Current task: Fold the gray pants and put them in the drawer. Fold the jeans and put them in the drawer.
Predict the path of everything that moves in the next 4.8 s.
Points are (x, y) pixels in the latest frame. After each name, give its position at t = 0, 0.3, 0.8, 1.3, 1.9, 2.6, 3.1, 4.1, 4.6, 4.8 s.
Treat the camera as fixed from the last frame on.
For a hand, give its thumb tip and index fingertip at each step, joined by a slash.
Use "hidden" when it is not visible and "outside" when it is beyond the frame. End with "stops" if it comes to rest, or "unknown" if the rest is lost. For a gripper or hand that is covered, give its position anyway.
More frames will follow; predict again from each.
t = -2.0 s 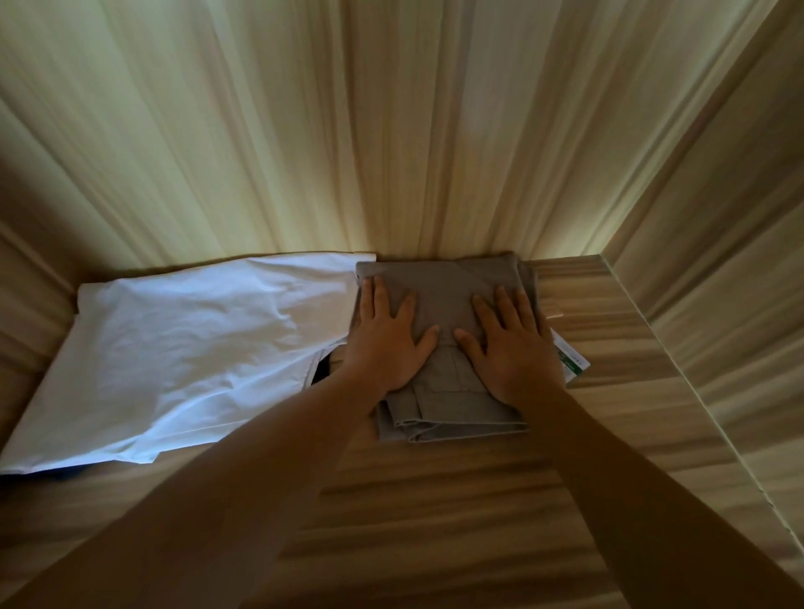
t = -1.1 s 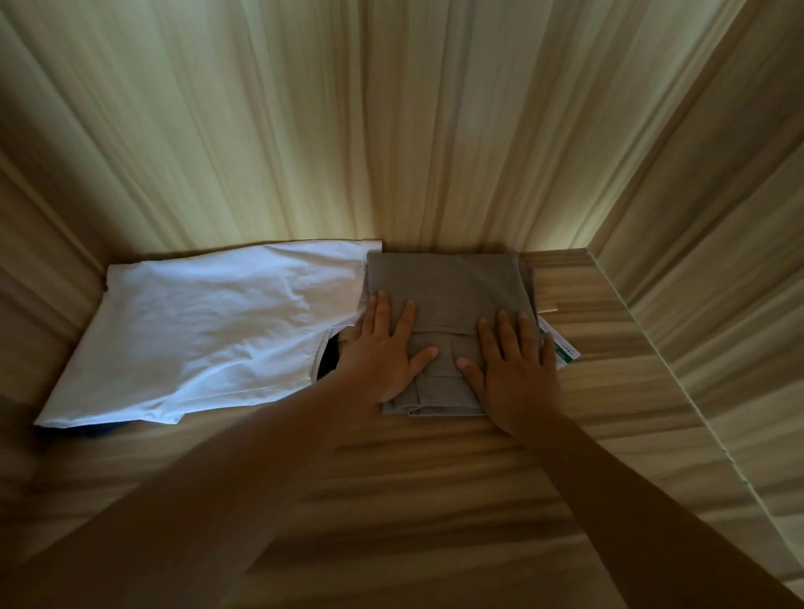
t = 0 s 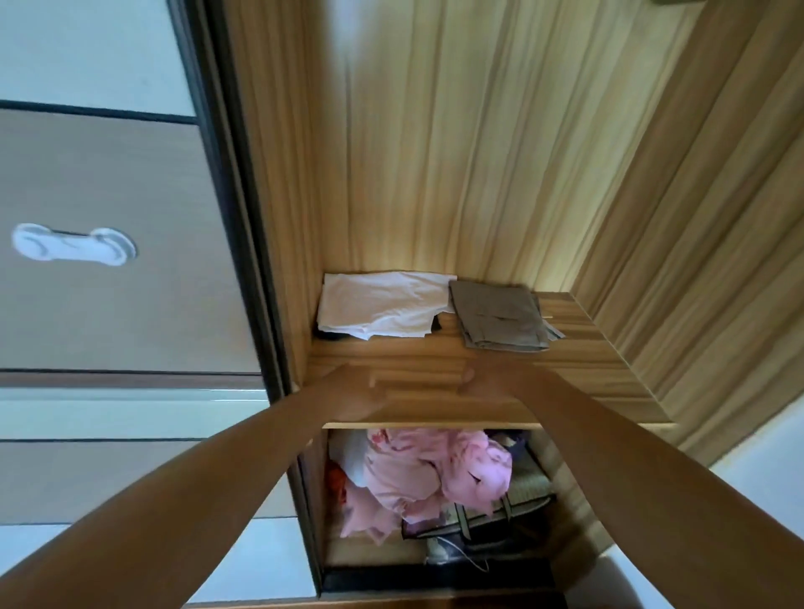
left hand: (382, 392)/(363, 403) (253, 463)/(241, 448) outside unknown
right hand: (455, 393)/(466, 391) (360, 439)/(382, 428) outside/(13, 524) outside unknown

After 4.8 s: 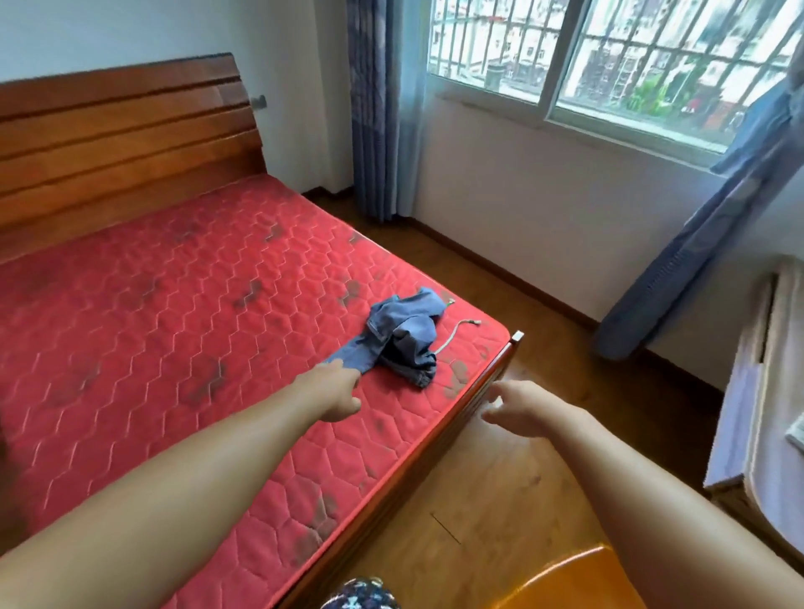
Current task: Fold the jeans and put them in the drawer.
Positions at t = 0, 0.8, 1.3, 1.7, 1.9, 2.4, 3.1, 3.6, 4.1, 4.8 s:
blue jeans with white drawstring: (401, 334) (401, 334) (401, 334) (401, 334) (406, 326) (399, 299) (300, 211) (261, 199) (261, 206) (259, 235)
left hand: (357, 400)/(353, 389) (388, 349)/(383, 345) (409, 369)/(405, 368) (406, 387)/(410, 387) (407, 382)/(408, 376) (372, 291)/(382, 282) (266, 75)/(278, 61) (159, 16)/(183, 13) (111, 25)/(145, 17) (62, 89)/(81, 91)
right hand: (484, 413)/(488, 406) (450, 350)/(454, 349) (447, 364)/(447, 362) (437, 382)/(427, 374) (429, 366)/(422, 364) (410, 263)/(406, 265) (344, 101)/(351, 85) outside (263, 12)/(244, 1) (292, 75)/(286, 83)

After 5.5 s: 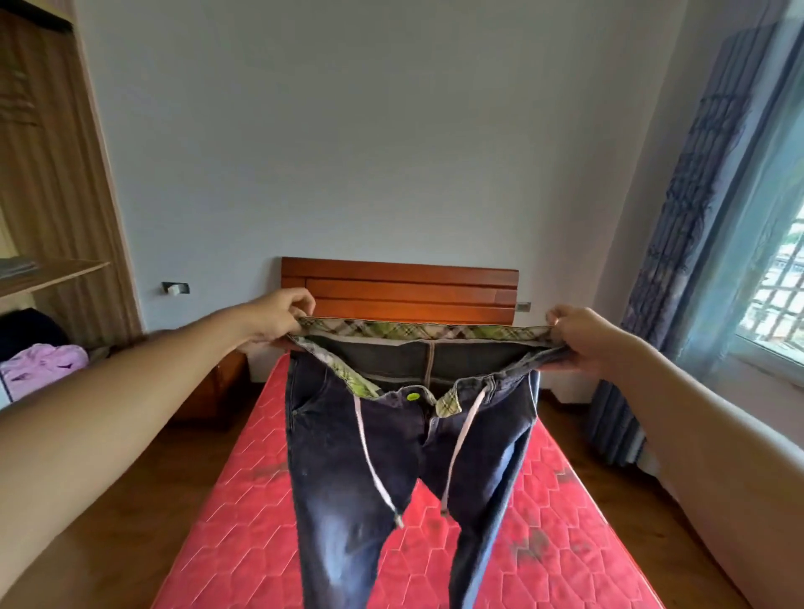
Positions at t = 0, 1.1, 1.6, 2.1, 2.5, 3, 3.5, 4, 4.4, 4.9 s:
blue jeans with white drawstring: (408, 458) (427, 435) (412, 443) (439, 445) (464, 473) (452, 476) (451, 472) (507, 467) (442, 438) (376, 428)
left hand: (305, 336)/(311, 319) (323, 297)/(308, 309) (324, 274)/(304, 284) (381, 293)/(368, 303) (467, 302)/(469, 302) (458, 329)/(469, 298) (401, 305)/(415, 279) (478, 300)/(468, 279) (446, 251)/(432, 235) (363, 221)/(353, 206)
right hand: (555, 344)/(543, 329) (559, 316)/(569, 332) (567, 316)/(574, 325) (546, 320)/(544, 303) (517, 330)/(484, 311) (513, 357)/(533, 349) (532, 327)/(537, 277) (518, 300)/(541, 253) (530, 425)/(528, 411) (467, 392)/(453, 375)

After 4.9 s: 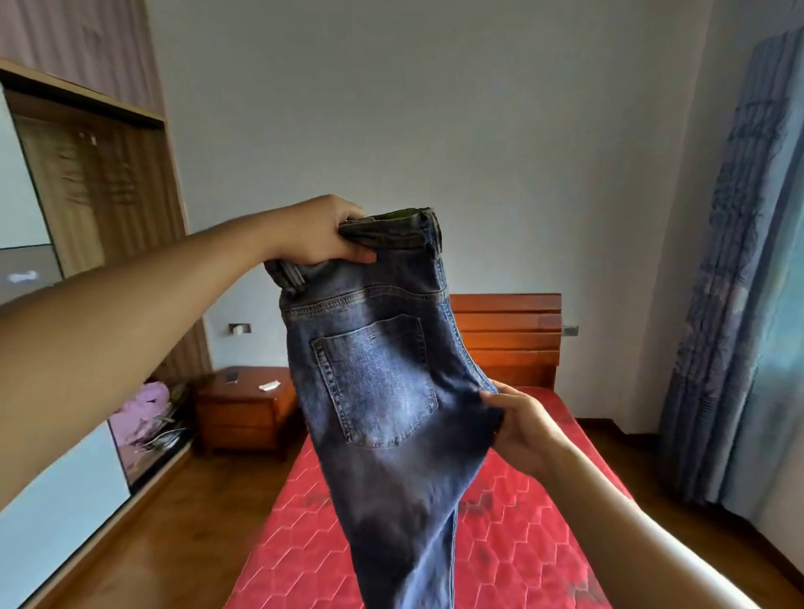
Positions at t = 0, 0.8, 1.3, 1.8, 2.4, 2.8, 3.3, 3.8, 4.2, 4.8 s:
blue jeans with white drawstring: (393, 433) (468, 427) (511, 438) (551, 428) (536, 458) (481, 608) (459, 608) outside stops
left hand: (373, 262)/(365, 251) (480, 255)/(468, 243) (540, 274)/(520, 262) (511, 251)/(501, 230) (492, 248)/(494, 238) (446, 464)/(450, 435) (421, 459)/(425, 446) (423, 594)/(414, 558) outside outside
right hand: (474, 403)/(462, 388) (544, 363)/(540, 350) (566, 260)/(556, 249) (617, 238)/(615, 230) (608, 253)/(607, 264) (534, 450)/(537, 450) (496, 459)/(486, 450) (480, 589)/(476, 565) outside outside

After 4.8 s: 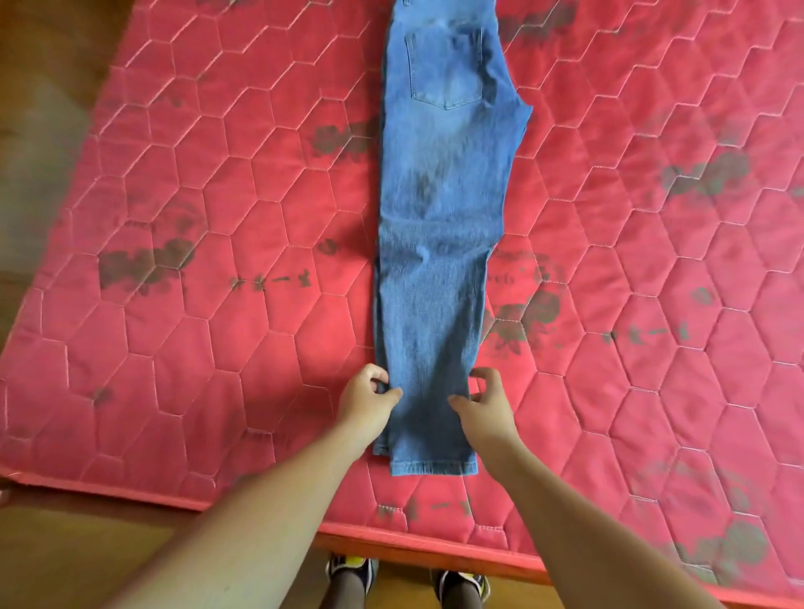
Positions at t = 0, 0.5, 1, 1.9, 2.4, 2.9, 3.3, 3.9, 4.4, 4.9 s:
blue jeans with white drawstring: (440, 232) (439, 248) (435, 255) (439, 189) (439, 246) (437, 272) (439, 246) (437, 246) (434, 287) (429, 284)
left hand: (397, 393)/(390, 387) (387, 413)/(382, 418) (379, 440)/(380, 406) (406, 322)/(402, 310) (388, 410)/(389, 399) (382, 403)/(389, 391) (397, 312)/(386, 306) (392, 357)/(378, 360) (378, 427)/(379, 415) (370, 323)/(388, 292)
right hand: (455, 402)/(463, 378) (456, 426)/(465, 435) (478, 459)/(455, 421) (458, 314)/(461, 320) (460, 415)/(468, 414) (462, 409)/(459, 406) (463, 314)/(475, 299) (469, 367)/(468, 361) (464, 424)/(465, 415) (448, 313)/(446, 304)

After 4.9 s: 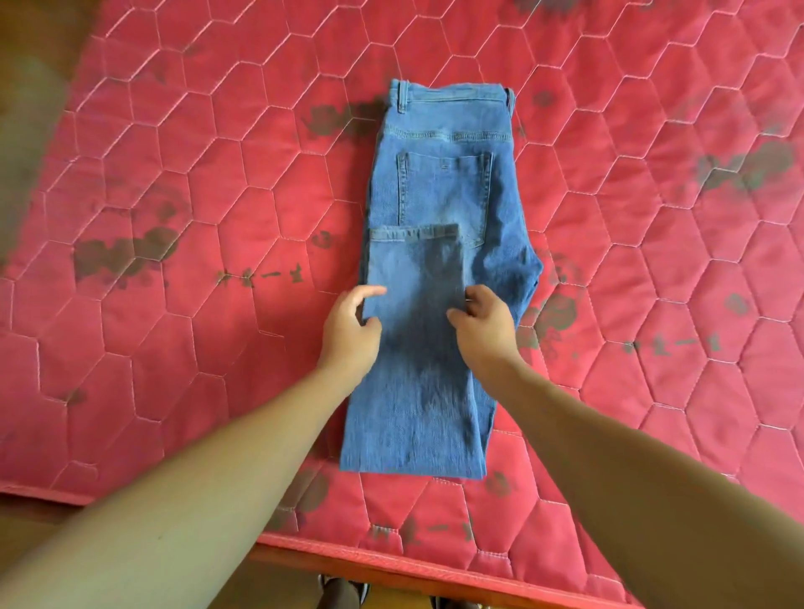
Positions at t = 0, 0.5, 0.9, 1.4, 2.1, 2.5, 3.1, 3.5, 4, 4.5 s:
blue jeans with white drawstring: (433, 283) (434, 285) (435, 277) (436, 260) (430, 278) (432, 283) (436, 275) (434, 247) (440, 255) (437, 281)
left hand: (367, 325)/(387, 292) (426, 268)/(428, 224) (430, 197)/(423, 154) (432, 171)/(424, 125) (387, 263)/(377, 233) (386, 321)/(372, 301) (378, 325)/(385, 288) (386, 209)/(369, 182) (384, 340)/(377, 348) (372, 398)/(368, 393)
right hand: (454, 317)/(451, 307) (433, 282)/(441, 239) (446, 208)/(461, 187) (458, 176)/(484, 142) (455, 270)/(470, 250) (439, 342)/(437, 334) (458, 331)/(447, 309) (460, 214)/(477, 201) (468, 361)/(474, 368) (467, 408)/(471, 406)

